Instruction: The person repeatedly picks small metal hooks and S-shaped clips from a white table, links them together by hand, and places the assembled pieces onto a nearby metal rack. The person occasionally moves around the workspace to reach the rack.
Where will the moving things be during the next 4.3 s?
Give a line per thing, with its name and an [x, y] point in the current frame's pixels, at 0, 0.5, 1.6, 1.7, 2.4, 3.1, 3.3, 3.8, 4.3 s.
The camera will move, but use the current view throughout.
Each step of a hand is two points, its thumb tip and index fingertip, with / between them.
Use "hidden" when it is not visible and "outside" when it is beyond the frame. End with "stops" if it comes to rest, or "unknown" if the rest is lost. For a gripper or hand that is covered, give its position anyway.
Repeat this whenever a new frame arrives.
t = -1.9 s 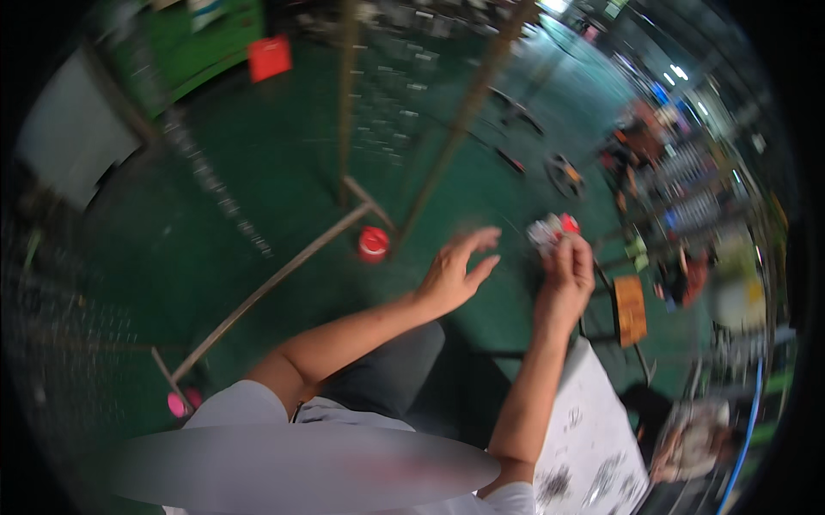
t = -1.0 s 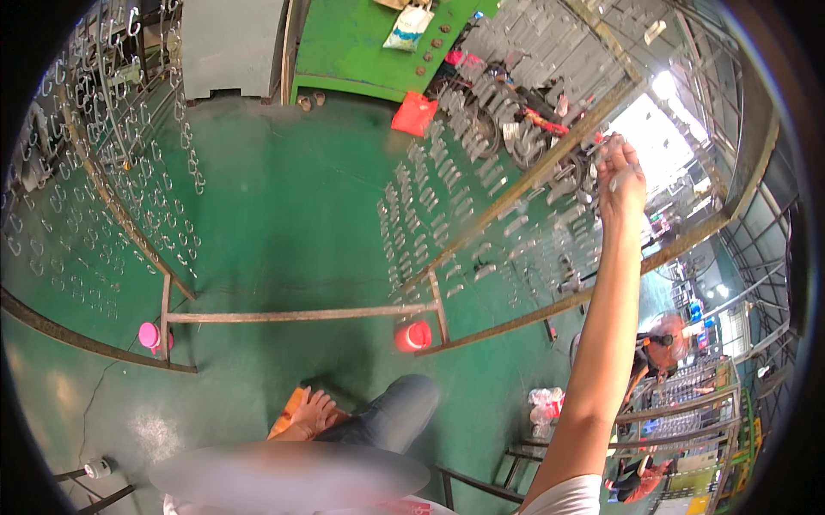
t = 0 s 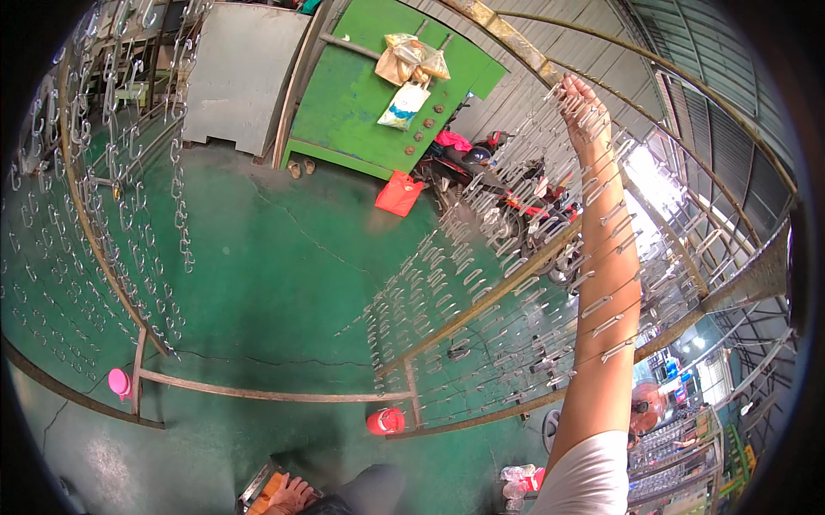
long chain of metal clips: [445, 232] [442, 216] [402, 256] [402, 256] [402, 256] [403, 262] [469, 395] stops
left hand: [312, 501]/[309, 489] [311, 502]/[308, 490] [341, 327]/[334, 311] [346, 322]/[339, 306] [363, 308]/[361, 298] [339, 307]/[336, 303] [328, 313]/[325, 309] [372, 446]/[373, 440] outside
right hand: [572, 84]/[568, 75] [560, 74]/[557, 69] [604, 404]/[603, 399] [601, 416]/[601, 411] [568, 488]/[570, 484] [541, 499]/[543, 494] [535, 508]/[538, 503] outside outside

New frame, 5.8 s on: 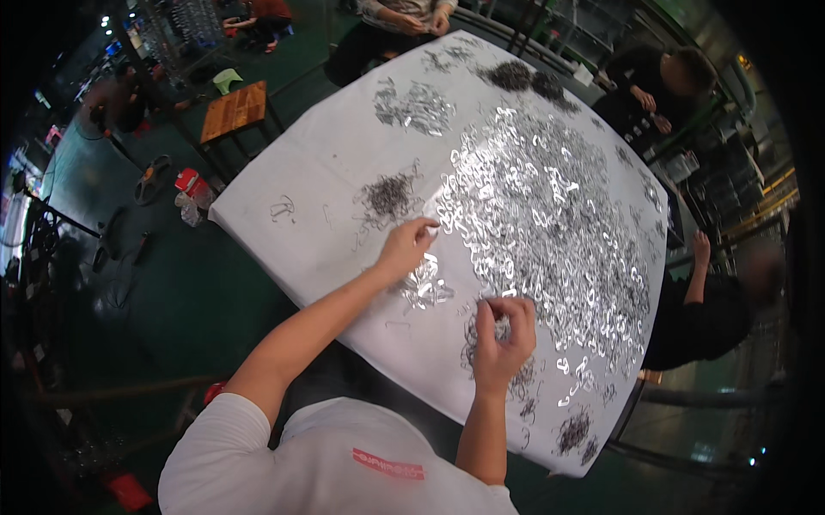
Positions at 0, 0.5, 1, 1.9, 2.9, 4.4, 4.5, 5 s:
short chain of hooks and clips: [434, 228] [432, 250] [322, 207] [345, 243] [477, 282] [371, 225] [361, 212] [324, 182]
left hand: [435, 240]/[434, 232] [429, 243]/[433, 236] [317, 212]/[318, 204] [342, 244]/[345, 236] [435, 247]/[437, 235] [370, 205]/[376, 199] [357, 196]/[364, 191] [322, 160]/[329, 157]
right hand: [481, 306]/[488, 304] [425, 275]/[434, 273] [380, 246]/[386, 242] [411, 250]/[410, 252] [504, 269]/[526, 263] [376, 225]/[390, 220] [365, 215]/[378, 210] [325, 180]/[339, 174]

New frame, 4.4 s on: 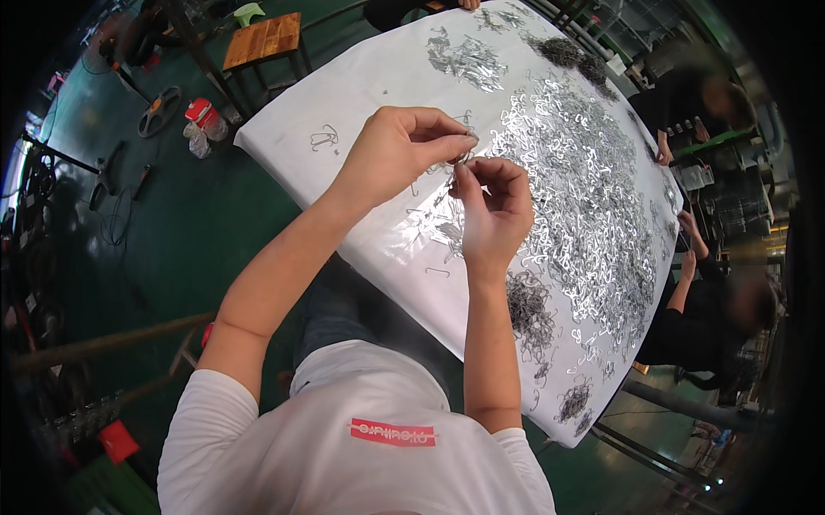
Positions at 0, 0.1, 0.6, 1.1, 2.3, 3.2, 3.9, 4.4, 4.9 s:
short chain of hooks and clips: [459, 165] [449, 150] [405, 112] [343, 93] [465, 178] [440, 347] [382, 329] [380, 308] [370, 298]
silver S-shaped clip: hidden hidden hidden hidden hidden [441, 210] [402, 245] [384, 297] hidden
left hand: [466, 145]/[467, 141] [453, 133]/[454, 130] [409, 89]/[413, 88] [344, 68]/[347, 66] [445, 188]/[455, 166] [439, 210]/[437, 204] [403, 253]/[403, 243] [380, 293]/[381, 287] [366, 303]/[365, 294]
right hand: [463, 167]/[476, 164] [452, 153]/[465, 151] [408, 110]/[422, 108] [398, 137]/[402, 140] [474, 173]/[473, 169] [464, 350]/[472, 346] [384, 333]/[387, 329] [382, 311]/[385, 306] [410, 235]/[409, 224]

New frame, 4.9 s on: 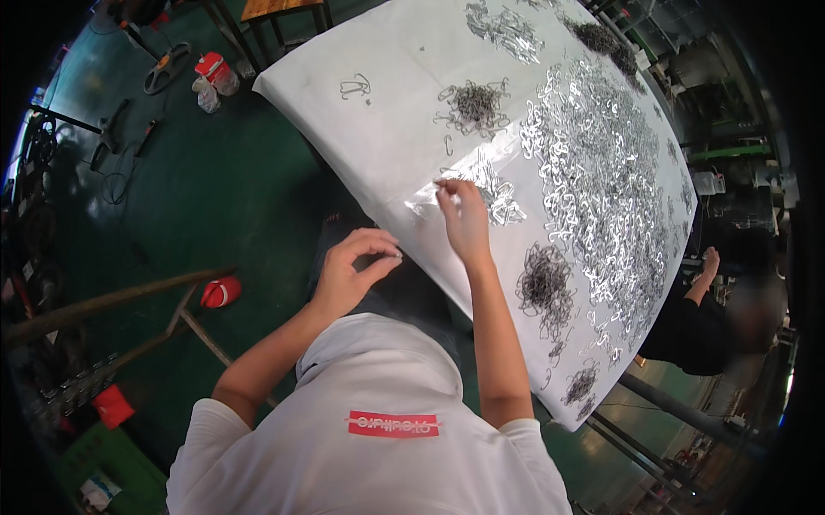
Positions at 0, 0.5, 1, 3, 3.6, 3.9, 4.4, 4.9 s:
short chain of hooks and clips: [398, 257] [405, 262] [409, 272] [416, 285] [425, 283] [422, 284] [427, 286] [441, 292]
thin dark wire hook: hidden hidden hidden [449, 164] [462, 165] [478, 192] [462, 278] [452, 287]
left hand: [393, 263]/[394, 253] [398, 267]/[399, 258] [404, 277]/[404, 268] [410, 288]/[412, 281] [418, 287]/[420, 279] [417, 288]/[418, 280] [427, 290]/[430, 284] [430, 295]/[436, 278]
right hand: [441, 196]/[441, 184] [457, 146]/[447, 132] [439, 129]/[432, 124] [455, 174]/[460, 172] [465, 170]/[466, 168] [490, 196]/[491, 190] [469, 277]/[465, 277] [452, 291]/[454, 288]

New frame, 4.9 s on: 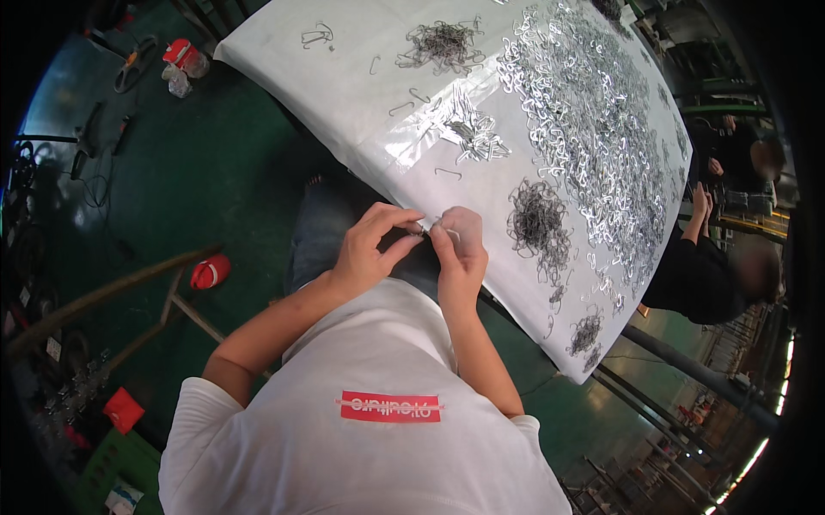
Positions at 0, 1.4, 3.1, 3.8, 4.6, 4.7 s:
short chain of hooks and clips: [423, 232] [407, 216] [417, 227] [417, 219] [404, 218] [406, 216]
left hand: [412, 238]/[416, 216] [407, 204]/[410, 194] [409, 227]/[408, 205] [402, 165]/[403, 151] [409, 181]/[411, 174] [407, 198]/[409, 188]
right hand: [435, 229]/[437, 227] [410, 221]/[417, 217] [437, 215]/[453, 214] [431, 223]/[452, 228] [406, 226]/[418, 228] [409, 223]/[422, 225]

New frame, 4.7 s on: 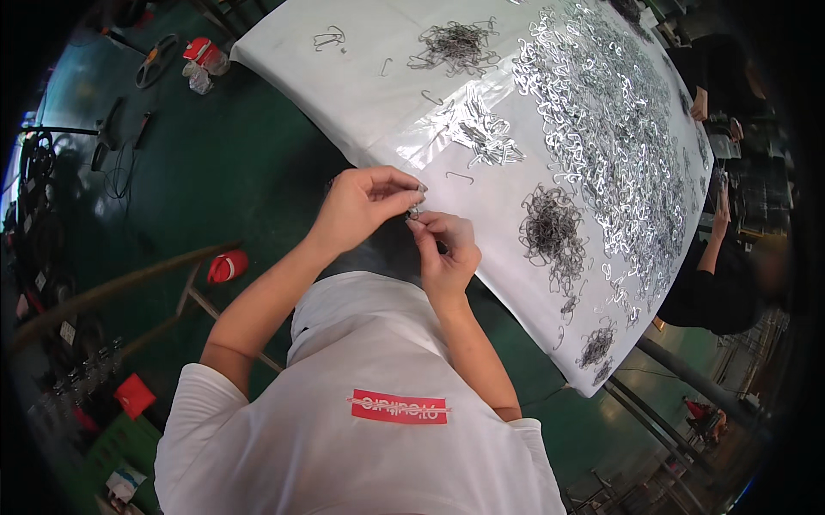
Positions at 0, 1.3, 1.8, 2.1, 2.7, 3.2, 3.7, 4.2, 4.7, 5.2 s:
short chain of hooks and clips: [412, 216] [413, 191] [433, 209] [439, 206] [415, 221] [405, 219] [422, 205] [403, 191] [411, 198] [421, 215]
silver S-shaped clip: hidden hidden hidden hidden [440, 114] [438, 139] [423, 197] hidden hidden hidden
thin dark wire hook: hidden hidden hidden hidden hidden hidden hidden [430, 60] [448, 85] [442, 206]
left hand: [414, 198]/[416, 188] [413, 198]/[416, 187] [432, 213]/[433, 202] [433, 219]/[435, 199] [438, 119]/[434, 113] [434, 147]/[435, 137] [415, 203]/[419, 189] [398, 197]/[398, 186] [405, 204]/[404, 195] [419, 222]/[422, 211]
right hand: [416, 223]/[429, 226] [434, 129]/[434, 136] [451, 201]/[453, 202] [455, 200]/[456, 202] [421, 226]/[425, 226] [421, 221]/[424, 217] [420, 213]/[426, 208] [433, 62]/[434, 62] [449, 88]/[448, 88] [438, 219]/[438, 218]

